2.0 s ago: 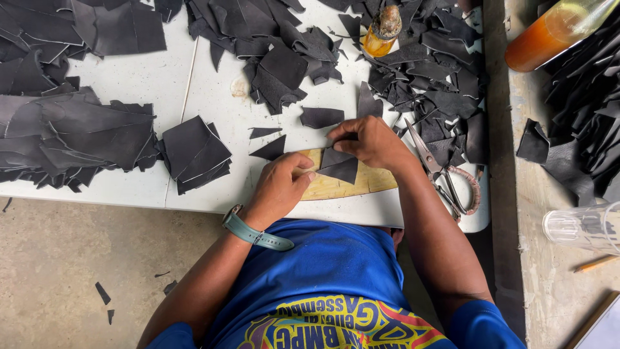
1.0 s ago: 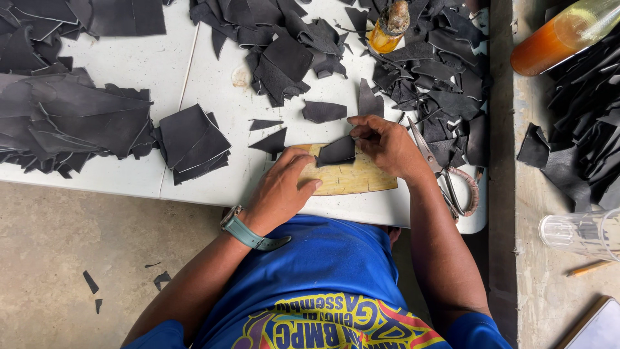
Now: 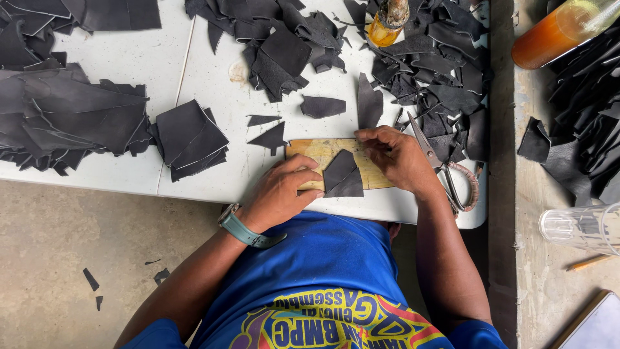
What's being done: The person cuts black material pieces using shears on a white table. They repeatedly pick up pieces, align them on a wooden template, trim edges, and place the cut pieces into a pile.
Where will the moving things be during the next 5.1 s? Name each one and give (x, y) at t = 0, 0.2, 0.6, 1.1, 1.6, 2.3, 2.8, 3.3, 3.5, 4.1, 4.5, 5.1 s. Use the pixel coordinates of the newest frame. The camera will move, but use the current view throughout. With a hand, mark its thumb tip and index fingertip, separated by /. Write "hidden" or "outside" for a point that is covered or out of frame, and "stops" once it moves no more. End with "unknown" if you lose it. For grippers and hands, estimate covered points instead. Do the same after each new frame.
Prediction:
black triangular leather piece: (349, 187) (349, 187) (349, 187) (349, 187) (349, 187) (349, 187) (349, 187) (332, 179) (328, 174) (358, 169) (406, 151) (390, 139)
small black four-sided leather piece: (339, 168) (339, 168) (339, 168) (339, 168) (339, 168) (339, 168) (343, 177) (384, 130) (356, 117) (376, 116) stops
black tapered leather piece: (323, 107) (323, 107) (323, 107) (323, 107) (332, 139) (334, 139) (334, 101) (334, 101) (334, 101) (329, 105) (324, 109) (334, 137)
left hand: (319, 194)/(318, 181) (323, 198)/(320, 177) (326, 202)/(321, 172) (312, 179)/(311, 170) (304, 164)/(304, 149) (308, 173)/(315, 151) (316, 180)/(316, 166) (318, 174)/(312, 152) (313, 170)/(312, 155) (334, 105)/(331, 88) (312, 114)/(303, 92) (328, 166)/(335, 141)
right hand: (369, 152)/(361, 135) (370, 158)/(362, 135) (370, 158)/(365, 139) (338, 112)/(337, 86) (349, 136)/(342, 125) (348, 129)/(342, 124) (354, 184)/(358, 159) (380, 144)/(381, 137) (371, 124)/(377, 102) (371, 170)/(376, 153) (379, 154)/(387, 124) (362, 149)/(371, 122)

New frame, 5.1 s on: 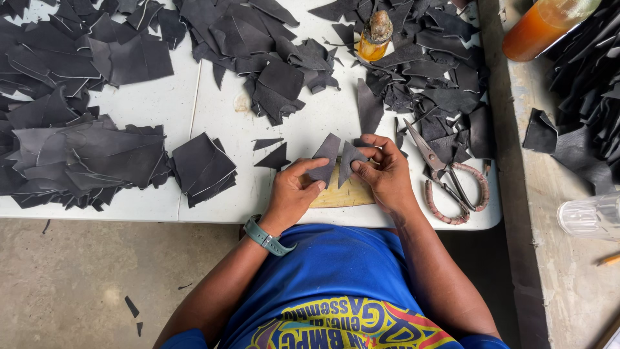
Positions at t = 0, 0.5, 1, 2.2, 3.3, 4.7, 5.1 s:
black triangular leather piece: (350, 160) (345, 159) (343, 159) (340, 181) (346, 185) (357, 186) (361, 181)
black tapered leather piece: (325, 158) (325, 159) (323, 158) (332, 184) (337, 191) (343, 194) (344, 179)
left hand: (324, 186)/(328, 161) (324, 184)/(328, 158) (324, 183)/(326, 156) (322, 199)/(325, 181) (320, 201)/(327, 201) (322, 198)/(324, 193) (342, 172)/(340, 156)
right hand: (356, 166)/(362, 140) (350, 162)/(354, 140) (347, 165)/(352, 142) (356, 183)/(358, 163) (354, 199)/(361, 178) (362, 203)/(369, 178) (369, 182)/(366, 168)

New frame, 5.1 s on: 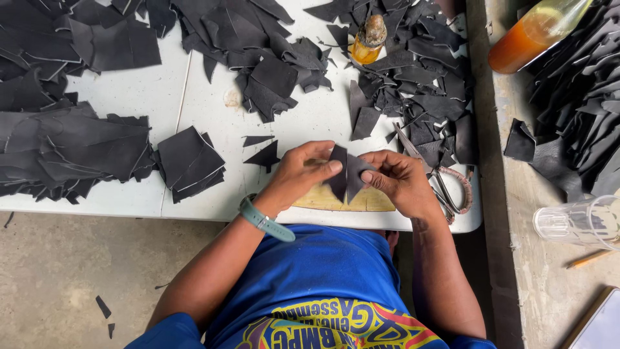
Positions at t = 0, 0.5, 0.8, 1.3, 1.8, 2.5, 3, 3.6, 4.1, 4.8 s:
black triangular leather piece: (356, 174) (381, 165) (355, 171) (354, 173) (354, 180) (366, 181) (365, 177) (366, 180) (364, 170) (358, 174)
black tapered leather piece: (337, 173) (322, 172) (334, 178) (332, 179) (334, 184) (340, 179) (343, 180) (345, 180) (341, 170) (337, 174)
left hand: (336, 166)/(334, 149) (328, 163)/(336, 157) (339, 169)/(347, 162) (338, 159)/(344, 161) (343, 164)/(345, 168) (344, 176)/(356, 166) (351, 173)/(355, 152) (349, 188)/(352, 166) (346, 181)/(348, 158) (340, 198)/(348, 171)
right hand: (363, 176)/(360, 162) (389, 158)/(392, 151) (358, 169)/(358, 159) (356, 166)/(358, 162) (355, 165)/(355, 166) (371, 173)/(368, 167) (363, 176)/(365, 168) (366, 178)/(367, 160) (361, 186)/(361, 163) (356, 194)/(354, 170)

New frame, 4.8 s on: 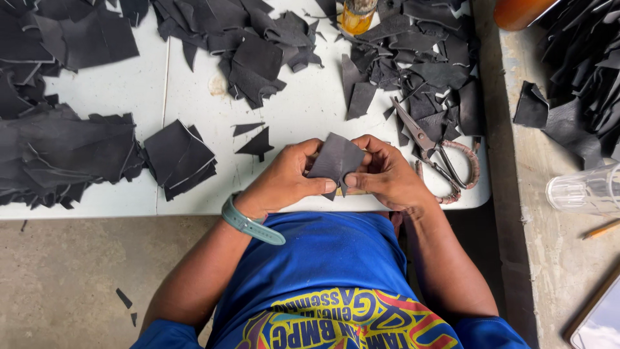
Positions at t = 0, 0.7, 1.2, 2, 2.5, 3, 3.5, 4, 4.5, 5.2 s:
large metal shears with wrapped handles: (433, 150) (433, 150) (433, 150) (433, 150) (433, 150) (433, 150) (429, 153) (461, 140) (408, 112) (444, 96)
black triangular leather piece: (350, 160) (354, 159) (354, 153) (345, 145) (342, 159) (342, 165) (340, 142) (347, 118) (342, 137) (361, 119)
black tapered leather piece: (327, 161) (330, 159) (330, 156) (322, 145) (322, 161) (325, 167) (321, 133) (325, 109) (330, 142) (343, 121)
left hand: (331, 187)/(339, 158) (334, 180)/(333, 152) (331, 184)/(334, 152) (331, 176)/(329, 144) (321, 162)/(326, 155) (326, 169)/(324, 143) (325, 150)/(319, 131) (334, 128)/(325, 101) (334, 131)/(334, 95) (352, 136)/(357, 117)
right hand: (348, 181)/(346, 155) (345, 181)/(348, 153) (350, 180)/(352, 148) (343, 178)/(352, 151) (360, 176)/(358, 151) (366, 195)/(363, 174) (442, 190)/(451, 163) (404, 170)/(412, 163) (366, 139)/(378, 126) (400, 116)/(404, 111)

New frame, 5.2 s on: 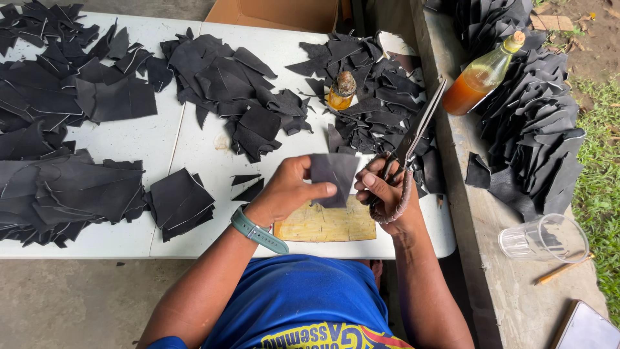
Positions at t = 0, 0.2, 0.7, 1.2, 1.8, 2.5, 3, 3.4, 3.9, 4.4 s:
large metal shears with wrapped handles: (400, 163) (392, 175) (403, 162) (374, 191) (372, 194) (372, 192) (370, 188) (403, 191) stops
black triangular leather piece: (339, 178) (330, 164) (345, 148) (339, 126) (360, 126) (360, 142) (342, 156) (164, 180) (180, 192) (181, 190)
black tapered leather piece: (325, 179) (316, 164) (332, 148) (325, 116) (344, 125) (347, 141) (330, 154) (156, 181) (173, 193) (175, 191)
left hand: (332, 191)/(336, 177) (326, 177)/(330, 161) (318, 162)/(307, 130) (353, 140)/(357, 121) (372, 150)/(371, 122) (371, 170)/(373, 143) (348, 172)/(350, 153) (165, 195)/(146, 168) (195, 210)/(161, 182) (201, 219)/(192, 186)
right hand: (369, 176)/(372, 173) (367, 183)/(364, 197) (363, 166)/(369, 172) (351, 198)/(351, 214) (349, 198)/(351, 213) (351, 198)/(350, 209) (355, 196)/(355, 204) (401, 214)/(413, 195) (407, 215)/(423, 202) (409, 214)/(419, 202)

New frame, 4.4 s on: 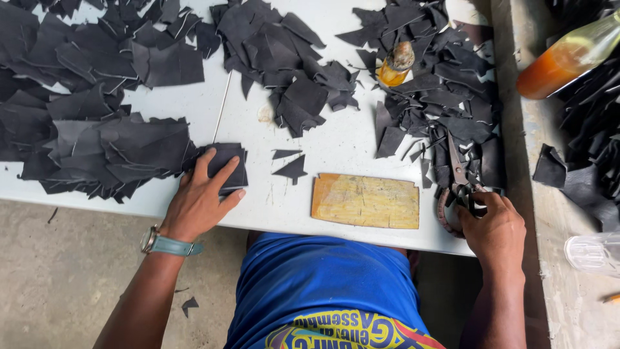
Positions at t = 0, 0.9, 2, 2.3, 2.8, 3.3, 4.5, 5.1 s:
black squarish leather scrap: hidden hidden (350, 152) (365, 182) (310, 164) (278, 136) (313, 123) (319, 113)
black oblong leather scrap: hidden hidden (317, 126) (317, 126) (317, 126) (308, 133) (407, 112) (418, 136)
left hand: (242, 194)/(235, 161) (286, 141)/(278, 108) (344, 156)/(343, 152) (350, 187)/(343, 164) (314, 165)/(299, 135) (277, 130)/(274, 120) (315, 122)/(301, 100) (327, 113)/(317, 117)
right hand: (461, 210)/(476, 197) (359, 206)/(362, 191) (379, 171)/(370, 161) (380, 186)/(385, 167) (343, 160)/(352, 145) (315, 154)/(313, 128) (412, 117)/(411, 115) (423, 137)/(421, 140)

